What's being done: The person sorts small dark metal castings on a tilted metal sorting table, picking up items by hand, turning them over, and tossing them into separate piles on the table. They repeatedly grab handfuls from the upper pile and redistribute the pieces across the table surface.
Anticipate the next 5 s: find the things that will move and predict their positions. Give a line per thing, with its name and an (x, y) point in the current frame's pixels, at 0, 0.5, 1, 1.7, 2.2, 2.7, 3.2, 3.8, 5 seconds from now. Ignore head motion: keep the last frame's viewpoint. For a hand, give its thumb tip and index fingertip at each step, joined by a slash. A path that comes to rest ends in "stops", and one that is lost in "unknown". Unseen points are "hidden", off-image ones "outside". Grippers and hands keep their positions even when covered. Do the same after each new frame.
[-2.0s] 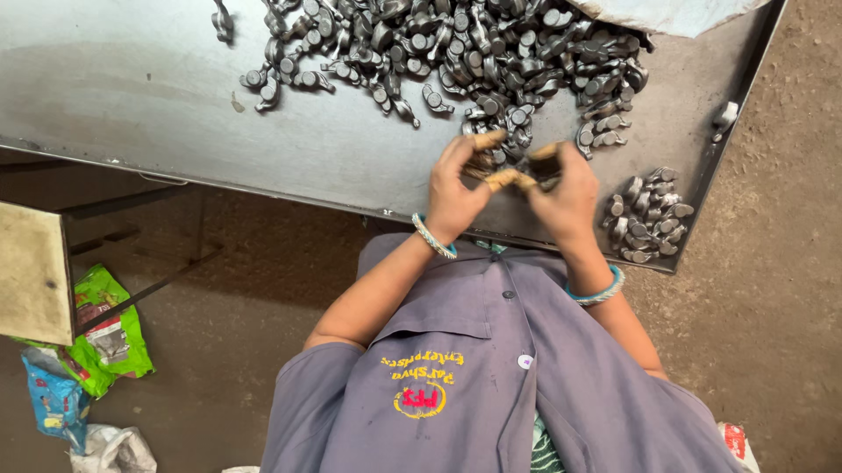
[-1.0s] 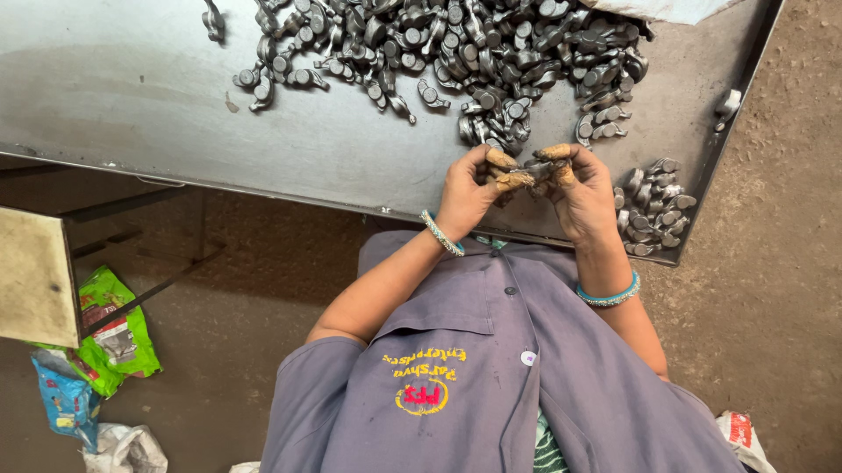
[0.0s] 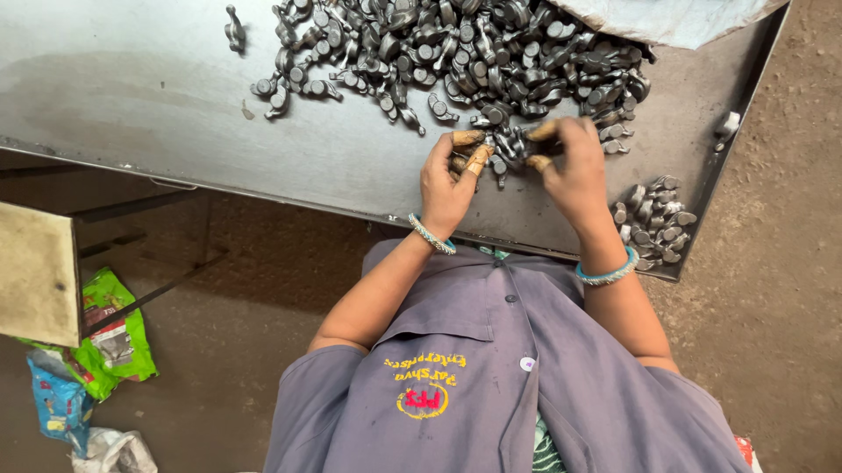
handful of dark metal castings: (526, 148) (546, 195) (537, 160) (547, 186) (562, 192) (530, 162) (548, 174) (538, 175) hidden
left hand: (480, 154)/(475, 137) (486, 156)/(481, 139) (490, 161)/(480, 139) (489, 164)/(481, 141) (495, 171)/(489, 148) (486, 171)/(476, 142) (485, 172)/(476, 143) (482, 160)/(476, 140) (510, 188)/(516, 163)
right hand: (537, 159)/(542, 135) (541, 202)/(539, 173) (531, 170)/(532, 130) (542, 190)/(563, 167) (575, 179)/(564, 161) (527, 179)/(531, 131) (537, 182)/(566, 154) (551, 173)/(550, 135) (544, 170)/(547, 160)

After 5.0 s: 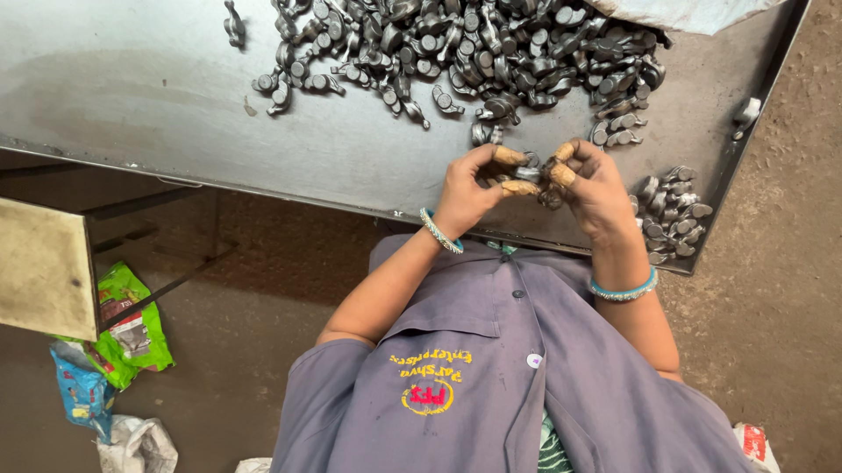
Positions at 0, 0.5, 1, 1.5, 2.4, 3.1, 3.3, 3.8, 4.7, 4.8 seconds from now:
handful of dark metal castings: (537, 175) (532, 161) (548, 174) (583, 134) (542, 163) (540, 175) (540, 176) (654, 199) hidden hidden
handful of dark metal castings: hidden hidden hidden hidden (514, 143) (518, 140) (518, 140) (496, 159) (498, 155) (514, 163)
left hand: (517, 182)/(524, 155) (491, 166)/(483, 136) (480, 167)/(484, 145) (478, 161)/(483, 138) (503, 168)/(499, 133) (520, 183)/(512, 165) (515, 181)/(515, 165) (512, 179)/(501, 144) (497, 157)/(496, 144) (502, 159)/(505, 147)
right hand: (553, 162)/(555, 151) (534, 176)/(546, 142) (554, 176)/(558, 151) (573, 149)/(588, 117) (561, 163)/(567, 142) (555, 177)/(552, 155) (553, 182)/(548, 157) (663, 191)/(675, 186) (728, 176)/(755, 178) (615, 184)/(636, 164)

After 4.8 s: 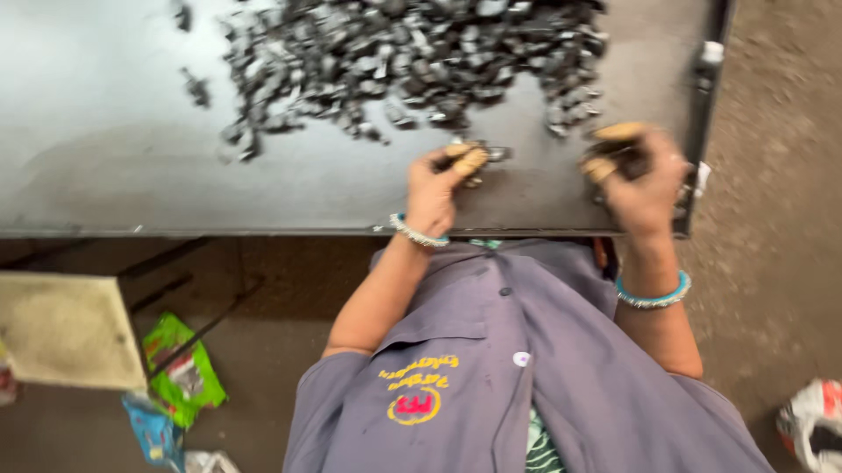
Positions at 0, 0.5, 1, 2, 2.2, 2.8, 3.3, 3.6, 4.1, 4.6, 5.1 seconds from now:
handful of dark metal castings: (489, 155) (509, 164) (542, 96) (525, 148) (519, 169) (532, 143) (524, 167) (512, 157) (537, 158) (533, 190) (521, 166)
small dark metal casting: hidden hidden hidden (474, 109) (474, 109) (474, 109) (474, 109) (477, 107) (494, 133) (501, 164) (497, 165)
left hand: (475, 154)/(476, 141) (490, 147)/(489, 147) (465, 146)/(448, 123) (491, 173)/(481, 130) (486, 175)/(472, 132) (479, 171)/(466, 134) (493, 181)/(488, 150) (464, 149)/(464, 99) (472, 156)/(487, 118) (473, 175)/(485, 145) (463, 175)/(469, 137)
right hand: (592, 157)/(608, 133) (529, 156)/(520, 146) (540, 102)/(547, 89) (543, 140)/(538, 125) (528, 171)/(526, 153) (514, 141)/(519, 127) (532, 149)/(529, 129) (516, 167)/(510, 128) (542, 157)/(547, 132) (535, 183)/(529, 168) (511, 174)/(518, 155)

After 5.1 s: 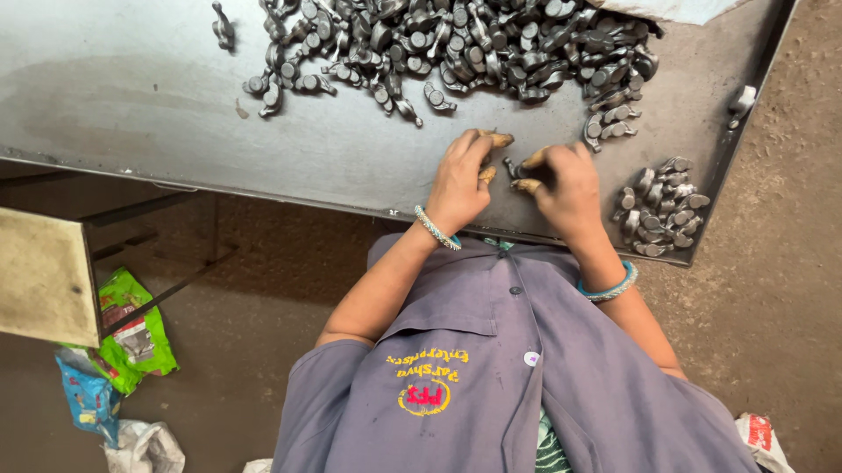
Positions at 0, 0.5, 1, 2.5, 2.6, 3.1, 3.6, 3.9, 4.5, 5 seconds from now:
handful of dark metal castings: (537, 175) (545, 178) (591, 104) hidden hidden hidden hidden hidden hidden hidden
handful of dark metal castings: hidden hidden hidden (538, 152) (536, 152) (547, 169) (577, 175) (569, 174) (557, 180) (558, 188)
left hand: (480, 174)/(494, 137) (512, 173)/(526, 154) (489, 115)/(483, 58) (485, 174)/(492, 116) (478, 171)/(480, 116) (481, 171)/(478, 113) (478, 169)/(473, 115) (460, 182)/(450, 126) (494, 176)/(478, 141) (492, 178)/(477, 145)
right hand: (526, 181)/(538, 163) (557, 161)/(550, 154) (592, 119)/(609, 93) (539, 175)/(546, 141) (528, 173)/(534, 137) (537, 172)/(568, 149) (597, 163)/(584, 153) (580, 154)/(591, 135) (549, 185)/(574, 161) (568, 178)/(565, 163)

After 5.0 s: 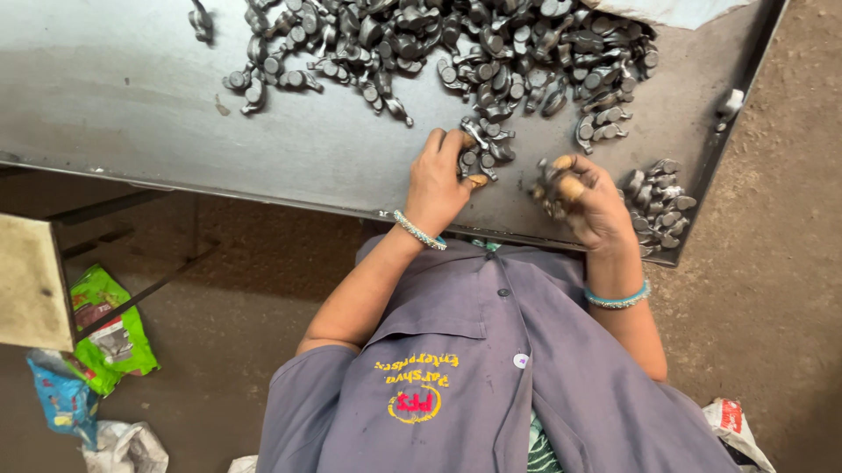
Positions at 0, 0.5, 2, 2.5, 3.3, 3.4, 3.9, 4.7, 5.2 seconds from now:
cluster of dark metal castings: (485, 148) (477, 152) (475, 156) (480, 154) (474, 154) (475, 153) (496, 154) (503, 145) (503, 145)
handful of dark metal castings: (549, 188) (512, 158) (501, 122) (536, 164) (509, 134) (503, 135) (540, 156) (530, 174) (556, 113)
left hand: (482, 178)/(468, 144) (469, 177)/(462, 142) (476, 183)/(467, 144) (485, 181)/(472, 144) (471, 182)/(456, 139) (469, 181)/(454, 134) (494, 185)/(482, 124) (510, 164)/(511, 151) (476, 150)/(475, 135)
right hand: (559, 178)/(555, 163) (504, 178)/(505, 148) (496, 135)/(505, 108) (545, 165)/(556, 132) (491, 153)/(507, 117) (492, 149)/(497, 120) (540, 167)/(560, 132) (551, 161)/(536, 157) (530, 124)/(557, 105)

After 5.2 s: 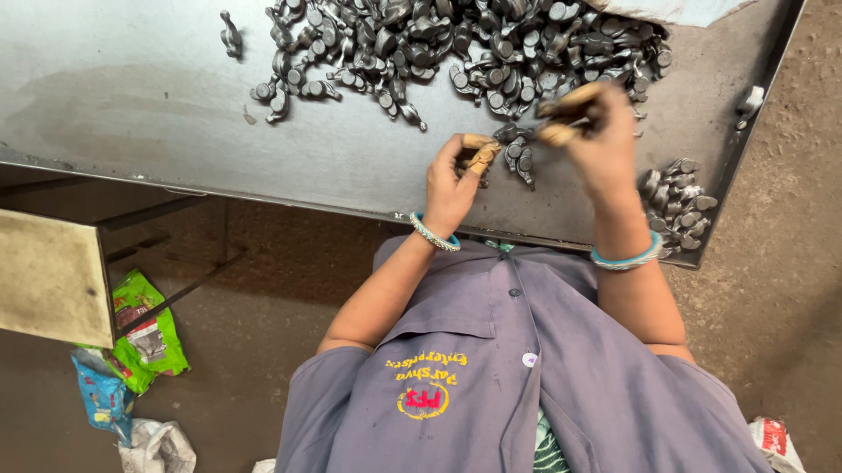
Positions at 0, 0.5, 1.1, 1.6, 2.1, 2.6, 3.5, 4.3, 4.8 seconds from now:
cluster of dark metal castings: (517, 152) (522, 154) (524, 166) (521, 159) (528, 164) (538, 169) (542, 173) (533, 177) (539, 143)
cluster of dark metal castings: hidden (479, 87) (479, 87) (479, 87) (479, 87) (479, 87) (491, 111) (507, 138) (504, 138)
left hand: (490, 153)/(489, 139) (512, 171)/(514, 133) (513, 187)/(506, 154) (497, 166)/(498, 144) (509, 165)/(495, 139) (521, 159)/(517, 136) (477, 144)/(493, 101) (485, 173)/(503, 134) (482, 175)/(494, 135)
right hand: (543, 126)/(569, 106) (546, 146)/(549, 136) (541, 160)/(552, 154) (527, 183)/(546, 154) (534, 179)/(543, 147) (546, 185)/(552, 168) (555, 172)/(561, 152) (544, 187)/(553, 168) (532, 155)/(537, 120)

